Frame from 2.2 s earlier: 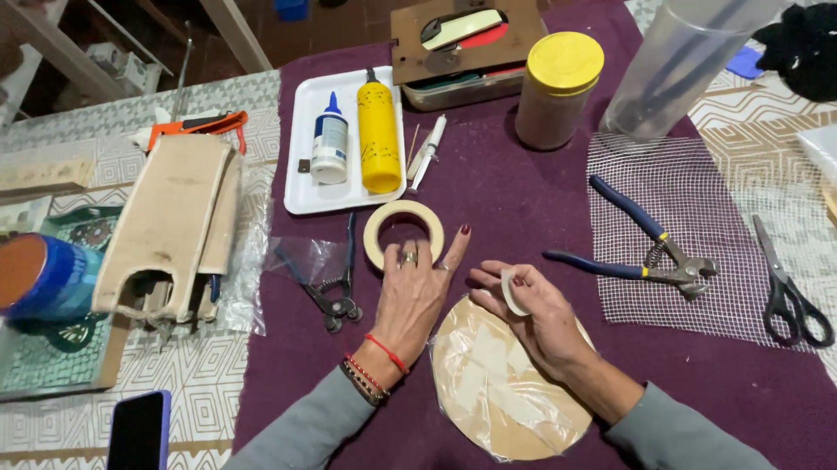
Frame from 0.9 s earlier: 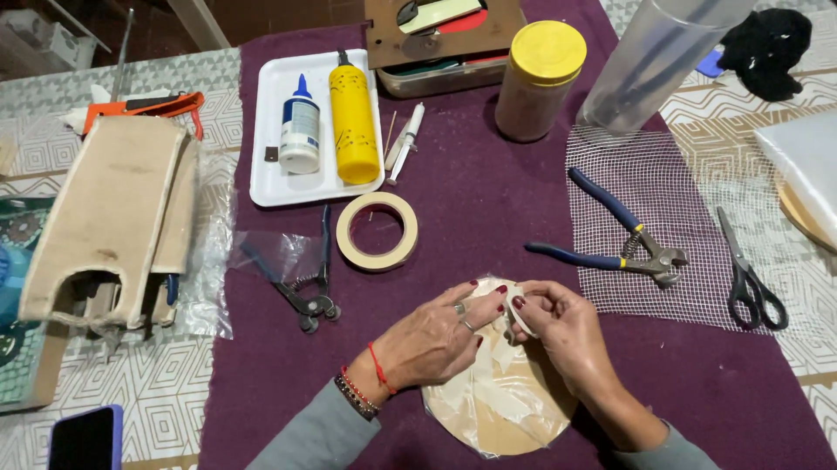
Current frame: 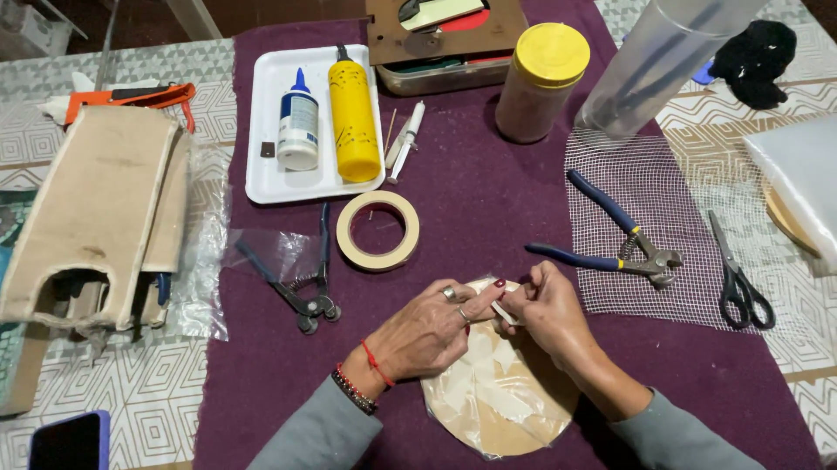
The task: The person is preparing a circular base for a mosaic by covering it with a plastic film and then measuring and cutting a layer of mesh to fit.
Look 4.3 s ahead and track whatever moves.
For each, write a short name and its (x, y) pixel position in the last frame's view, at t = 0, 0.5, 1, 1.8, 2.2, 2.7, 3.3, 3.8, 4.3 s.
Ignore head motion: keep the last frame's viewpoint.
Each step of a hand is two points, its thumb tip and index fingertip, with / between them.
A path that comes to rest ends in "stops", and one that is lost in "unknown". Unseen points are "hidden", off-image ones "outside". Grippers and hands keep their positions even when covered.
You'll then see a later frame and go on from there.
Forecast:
strip of masking tape: (504, 311) (498, 315) (501, 317) (503, 329) (508, 334) (501, 332) (514, 332) (517, 353) hidden
plastic-wrapped round wooden base: (500, 369) (500, 372) (498, 367) (500, 366) (499, 368) (498, 365) (503, 364) (506, 386) (491, 356)
left hand: (460, 328)/(499, 280) (457, 330)/(499, 286) (451, 328)/(498, 287) (454, 328)/(498, 288) (454, 327)/(496, 286) (465, 325)/(492, 288) (493, 364)/(500, 295) (442, 367)/(429, 319) (401, 394)/(406, 308)
right hand: (503, 298)/(531, 285) (488, 298)/(512, 297) (491, 306)/(506, 301) (497, 329)/(531, 346) (507, 343)/(552, 350) (530, 339)/(512, 311) (568, 382)/(555, 342) (572, 374)/(570, 338) (552, 438)/(541, 426)

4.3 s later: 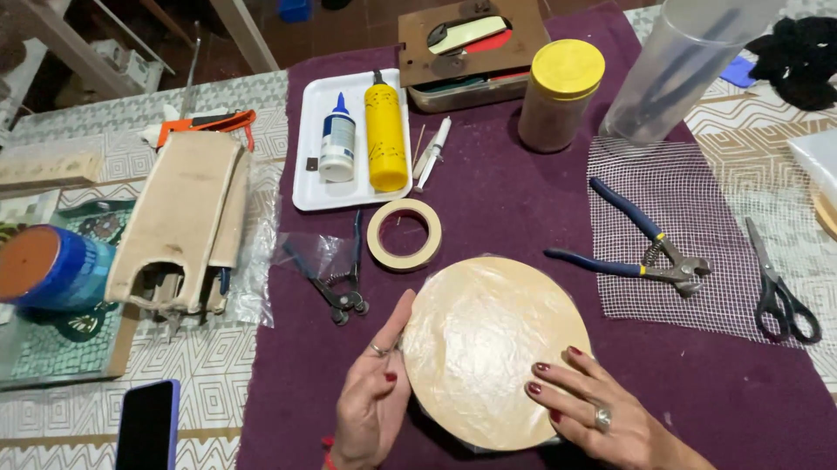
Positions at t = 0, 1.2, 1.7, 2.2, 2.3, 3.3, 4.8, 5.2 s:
square of white mesh: (674, 235) (674, 235) (674, 235) (674, 235) (674, 235) (672, 235) (507, 363) (508, 365)
blue and yellow tile nippers: (650, 256) (650, 256) (650, 256) (650, 256) (650, 256) (729, 261) (750, 262) (750, 262)
left hand: (402, 375)/(413, 301) (481, 310)/(484, 272) (508, 334)/(496, 275) (524, 442)/(553, 403) (517, 450)/(548, 423) (648, 298)/(636, 286) (508, 438)/(482, 353) (508, 442)/(492, 335)
right hand: (554, 436)/(542, 421) (530, 313)/(533, 260) (512, 452)/(554, 334) (525, 463)/(563, 331) (544, 452)/(569, 327) (740, 296)/(744, 266) (490, 385)/(495, 321) (488, 414)/(496, 322)

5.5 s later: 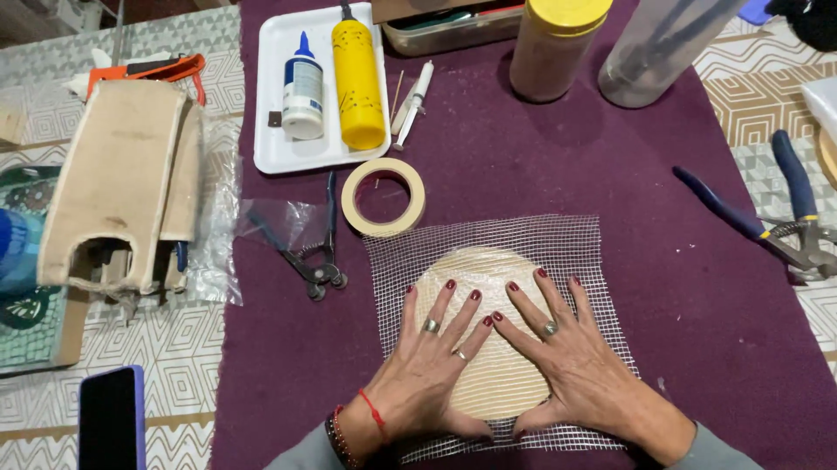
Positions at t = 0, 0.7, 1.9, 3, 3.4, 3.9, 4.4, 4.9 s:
plastic-wrapped round wooden base: (484, 332) (484, 332) (484, 332) (486, 334) (484, 330) (487, 332) (490, 283) (509, 321)
square of white mesh: (501, 333) (497, 333) (495, 333) (492, 342) (495, 335) (492, 345) (474, 278) (515, 309)
left hand: (489, 436)/(488, 320) (481, 427)/(477, 332) (456, 426)/(471, 309) (410, 352)/(409, 325) (404, 352)/(399, 310) (407, 344)/(390, 303) (382, 310)/(365, 266) (419, 350)/(420, 354)
right hand: (514, 442)/(495, 316) (502, 443)/(488, 318) (519, 445)/(502, 313) (584, 329)/(570, 298) (584, 319)/(568, 289) (573, 321)/(560, 289) (617, 294)/(604, 261) (602, 322)/(602, 319)

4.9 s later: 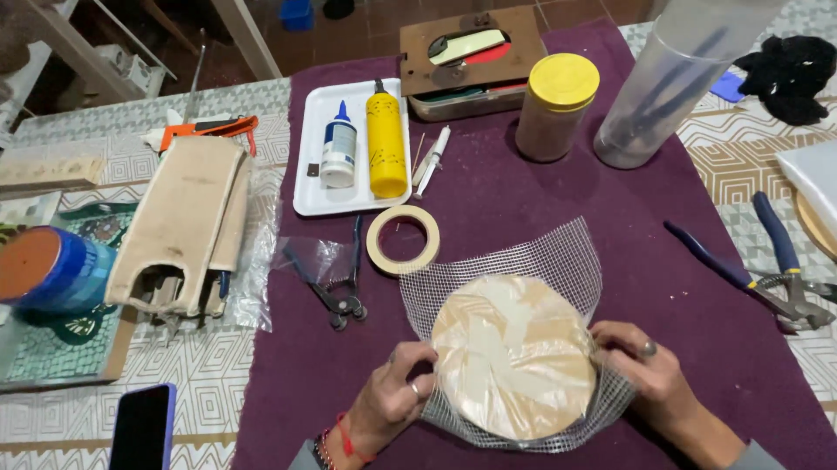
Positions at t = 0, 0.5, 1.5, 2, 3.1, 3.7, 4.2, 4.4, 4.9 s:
plastic-wrapped round wooden base: (513, 356) (507, 348) (512, 345) (511, 345) (506, 341) (512, 342) (535, 322) (534, 311) (534, 311)
square of white mesh: (517, 342) (513, 338) (518, 341) (514, 347) (512, 355) (527, 352) (542, 329) (537, 327) (536, 325)
left hand: (429, 376)/(430, 379) (424, 429)/(383, 373) (451, 462)/(438, 403) (449, 445)/(444, 410) (431, 342)/(404, 298) (429, 292)/(439, 281) (452, 263)/(451, 226) (475, 326)/(468, 281) (492, 384)/(475, 297)
right hand: (600, 362)/(600, 359) (673, 388)/(669, 360) (638, 423)/(638, 385) (640, 423)/(620, 383) (543, 334)/(544, 296) (577, 284)/(595, 240) (606, 271)/(638, 225) (610, 274)/(625, 238) (605, 272)/(611, 249)

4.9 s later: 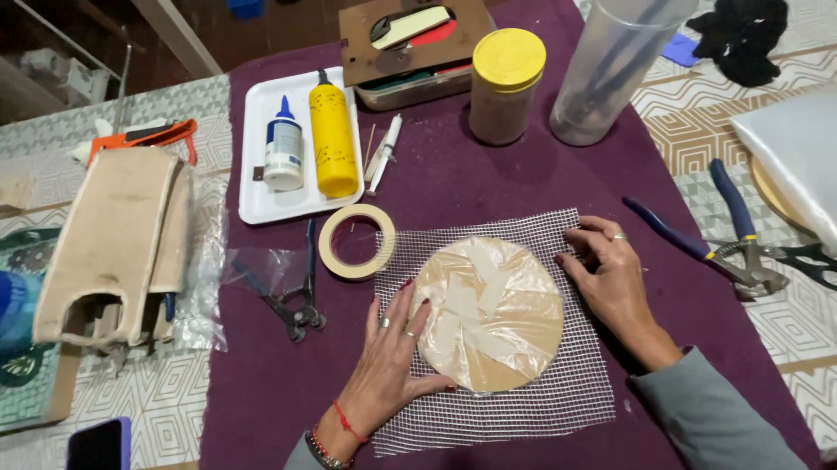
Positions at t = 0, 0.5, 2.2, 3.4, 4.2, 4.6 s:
black-handled scissors: (798, 260) (798, 260) outside (649, 438) stops
left hand: (454, 388)/(430, 300) (455, 385)/(431, 304) (572, 414)/(578, 383) (588, 416)/(597, 414) (591, 423)/(599, 412) (595, 423)/(598, 412)
right hand: (562, 261)/(568, 237) (566, 256)/(567, 232) outside outside outside outside

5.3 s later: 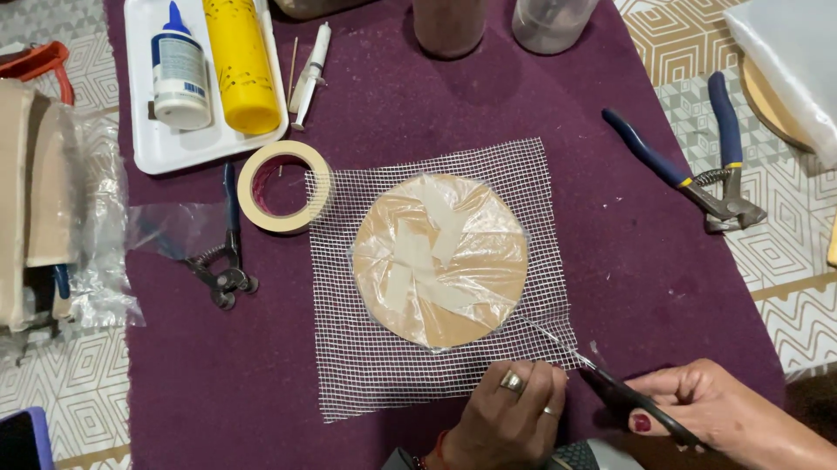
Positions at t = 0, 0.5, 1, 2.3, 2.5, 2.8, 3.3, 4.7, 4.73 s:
plastic-wrapped round wooden base: (439, 261) (439, 261) (439, 261) (438, 258) (437, 260) (436, 259) (436, 263) (429, 221) (429, 221)
square of white mesh: (441, 277) (440, 276) (440, 278) (442, 273) (440, 276) (441, 277) (439, 280) (438, 241) (438, 238)
black-handled scissors: (604, 375) (599, 374) (596, 378) (602, 213) (593, 201) (590, 209) (574, 211) (594, 346) (591, 364)
left hand: (556, 375)/(559, 365) (556, 375)/(559, 366) (554, 374)/(560, 367) (322, 263)/(296, 234) (323, 263)/(308, 243) (327, 265)/(313, 245) (328, 268)/(304, 235) (482, 395)/(489, 363) (483, 391)/(489, 362)
right hand: (632, 419)/(608, 410) (626, 416)/(609, 407) (619, 419)/(622, 431) (575, 273)/(575, 239) (555, 256)/(575, 221) (557, 269)/(573, 236) (555, 257)/(561, 222) (597, 404)/(562, 378) (602, 433)/(562, 406)

